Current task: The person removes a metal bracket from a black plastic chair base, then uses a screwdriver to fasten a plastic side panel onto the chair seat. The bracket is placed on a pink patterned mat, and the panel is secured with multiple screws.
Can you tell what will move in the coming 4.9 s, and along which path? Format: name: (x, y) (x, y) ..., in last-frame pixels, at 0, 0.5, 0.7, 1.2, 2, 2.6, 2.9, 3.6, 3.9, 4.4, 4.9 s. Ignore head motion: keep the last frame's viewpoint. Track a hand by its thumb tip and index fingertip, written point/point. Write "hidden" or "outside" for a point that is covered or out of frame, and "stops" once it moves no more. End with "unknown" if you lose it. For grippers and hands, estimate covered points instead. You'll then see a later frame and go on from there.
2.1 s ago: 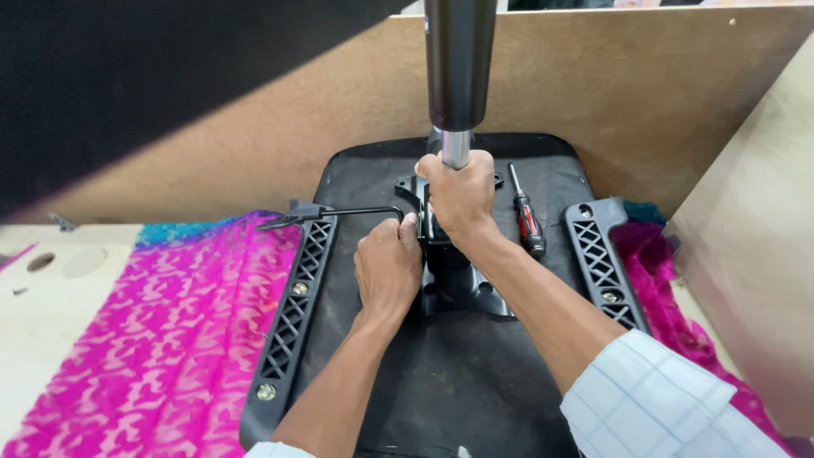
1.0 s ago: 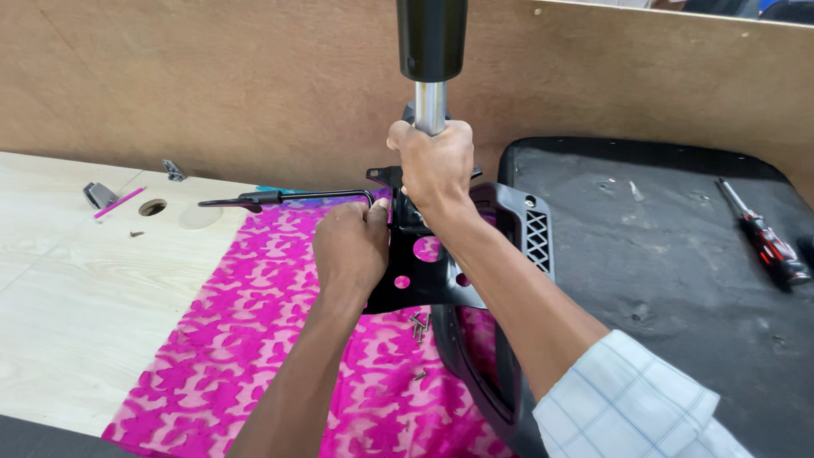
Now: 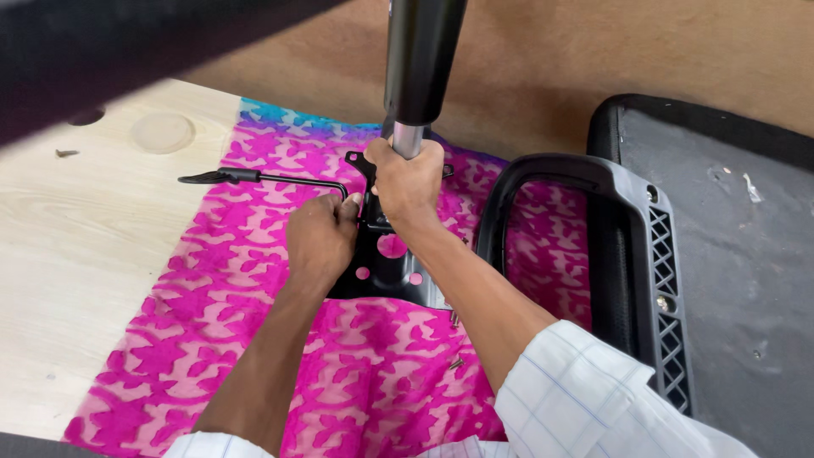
black wheeled chair base with gas cylinder and metal bracket: (416, 89) (425, 119) (416, 123) (419, 148) (393, 141) (386, 152) stops
left hand: (355, 199)/(340, 228) (354, 201)/(342, 213) (358, 206)/(347, 226) (370, 210)/(364, 237) (432, 253)/(417, 258) (588, 263)/(555, 278) (651, 258)/(633, 260) (689, 220)/(654, 229) (687, 230)/(658, 239) (548, 233)/(539, 237) (475, 252)/(461, 254)
right hand: (374, 145)/(378, 165) (380, 154)/(378, 170) (374, 160)/(383, 173) (371, 162)/(385, 156) (400, 219)/(418, 203) (545, 240)/(535, 249) (692, 242)/(670, 242) (752, 295)/(734, 301) (734, 303)/(719, 309) (768, 324)/(753, 326) (761, 342)/(749, 340)

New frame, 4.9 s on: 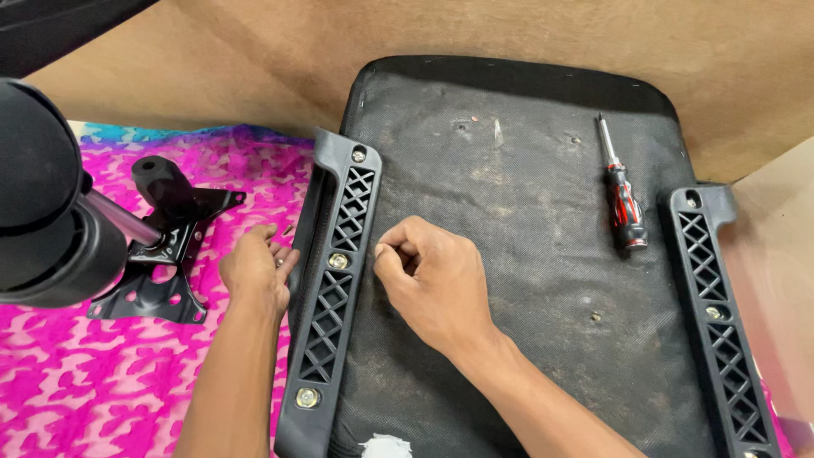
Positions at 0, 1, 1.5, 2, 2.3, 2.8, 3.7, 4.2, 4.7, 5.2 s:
red and black screwdriver: (621, 193) (608, 166) (570, 189) (395, 136) (363, 106) (342, 86) (313, 53) (306, 48) (340, 38) (339, 37)
left hand: (268, 227)/(270, 231) (361, 166)/(337, 181) (358, 163)/(326, 187) (359, 162)/(327, 189) (350, 165)/(335, 190) (352, 164)/(338, 187) (356, 167)/(332, 201) (357, 166)/(334, 206) (357, 166)/(334, 194) (354, 163)/(336, 191)
right hand: (385, 248)/(386, 250) (558, 213)/(623, 175) (568, 203)/(589, 191) (411, 116)/(461, 80) (363, 93)/(410, 53) (333, 64)/outside (301, 23)/outside (292, 31)/outside (323, 12)/outside (322, 13)/outside

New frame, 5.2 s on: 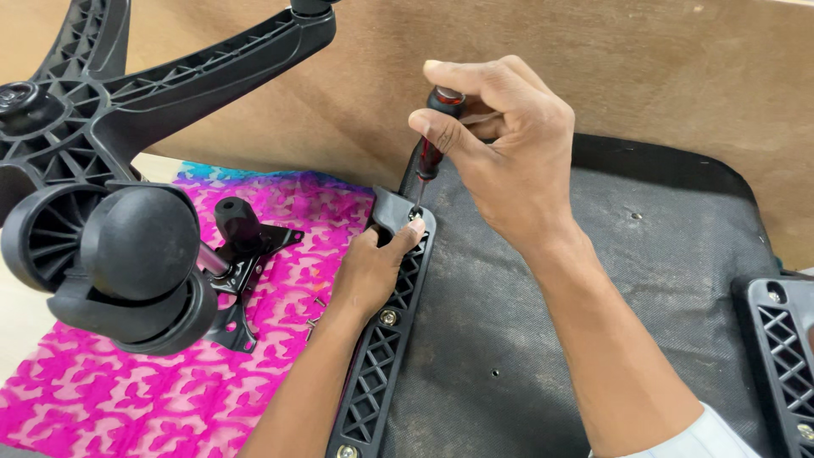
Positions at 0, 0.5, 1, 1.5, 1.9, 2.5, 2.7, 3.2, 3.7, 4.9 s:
red and black screwdriver: (432, 146) (435, 153) (427, 155) (437, 160) (443, 157) (455, 161) (465, 182) (473, 156) (433, 145) (448, 149)
right hand: (414, 115)/(430, 66) (407, 117)/(425, 73) (395, 126)/(421, 84) (405, 119)/(442, 92) (412, 125)/(453, 88) (433, 104)/(472, 98) (451, 102)/(476, 99) (470, 91)/(509, 114) (411, 93)/(470, 124) (429, 100)/(456, 109)

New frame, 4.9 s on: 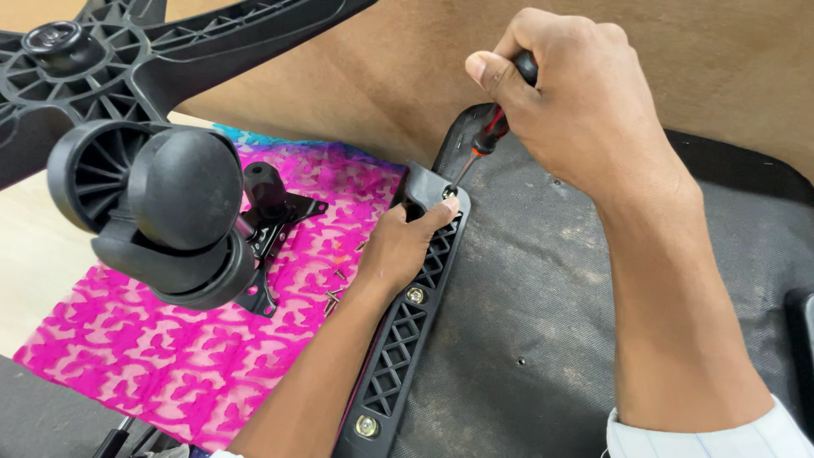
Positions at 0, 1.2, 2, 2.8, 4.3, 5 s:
red and black screwdriver: (497, 122) (475, 110) (471, 121) (462, 106) (465, 118) (446, 115)
left hand: (454, 205)/(429, 217) (459, 204)/(414, 221) (474, 156)/(468, 163) (465, 168)/(458, 173) (476, 252)/(420, 237) (475, 243)/(426, 250)
right hand: (484, 66)/(512, 78) (462, 67)/(498, 18) (466, 87)/(474, 45) (459, 77)/(469, 30) (443, 91)/(483, 26) (430, 79)/(452, 30)

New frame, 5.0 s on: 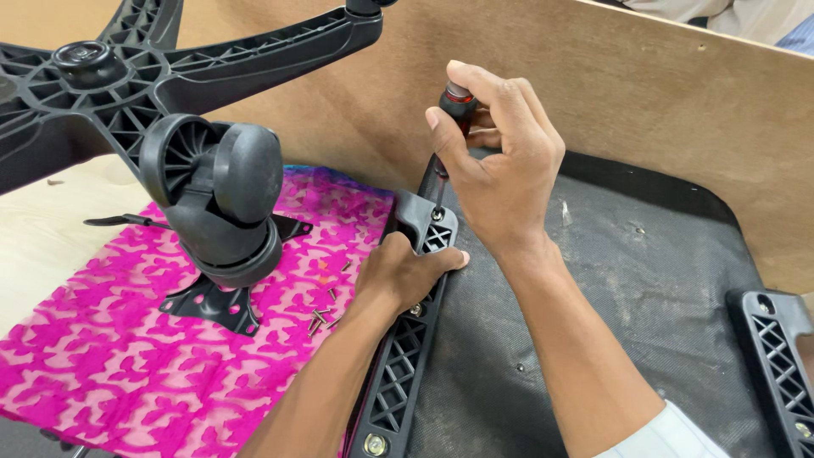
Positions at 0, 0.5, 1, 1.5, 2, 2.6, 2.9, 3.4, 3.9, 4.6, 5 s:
red and black screwdriver: (448, 142) (468, 145) (466, 144) (476, 140) (468, 140) (476, 136) (475, 141) (470, 142) (474, 143) (469, 146) (463, 133)
right hand: (433, 112)/(455, 73) (452, 105)/(486, 71) (453, 106)/(482, 71) (469, 94)/(500, 63) (463, 97)/(487, 63) (482, 97)/(491, 60) (462, 105)/(488, 75) (466, 95)/(485, 67) (480, 105)/(490, 64) (447, 98)/(481, 72) (470, 98)/(480, 58)

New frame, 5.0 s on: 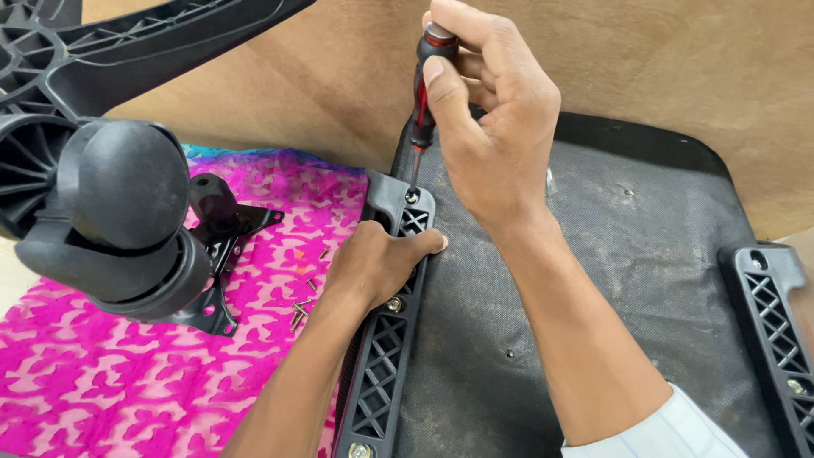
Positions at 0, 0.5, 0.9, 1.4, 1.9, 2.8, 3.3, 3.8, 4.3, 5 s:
red and black screwdriver: (424, 104) (420, 117) (426, 122) (431, 120) (430, 119) (443, 115) (435, 119) (429, 123) (440, 113) (456, 103)
left hand: (440, 243)/(398, 272) (439, 242)/(400, 273) (440, 245)/(394, 279) (440, 246)/(394, 268) (440, 246)/(394, 269) (440, 245)/(387, 261) (440, 246)/(392, 263) (442, 243)/(388, 256) (447, 245)/(392, 255) (460, 238)/(401, 253)
right hand: (428, 62)/(435, 11) (426, 75)/(424, 29) (402, 69)/(425, 26) (404, 70)/(430, 21) (408, 95)/(433, 41) (441, 70)/(463, 27) (414, 84)/(447, 37) (414, 75)/(432, 30) (442, 55)/(457, 28) (429, 83)/(445, 47)

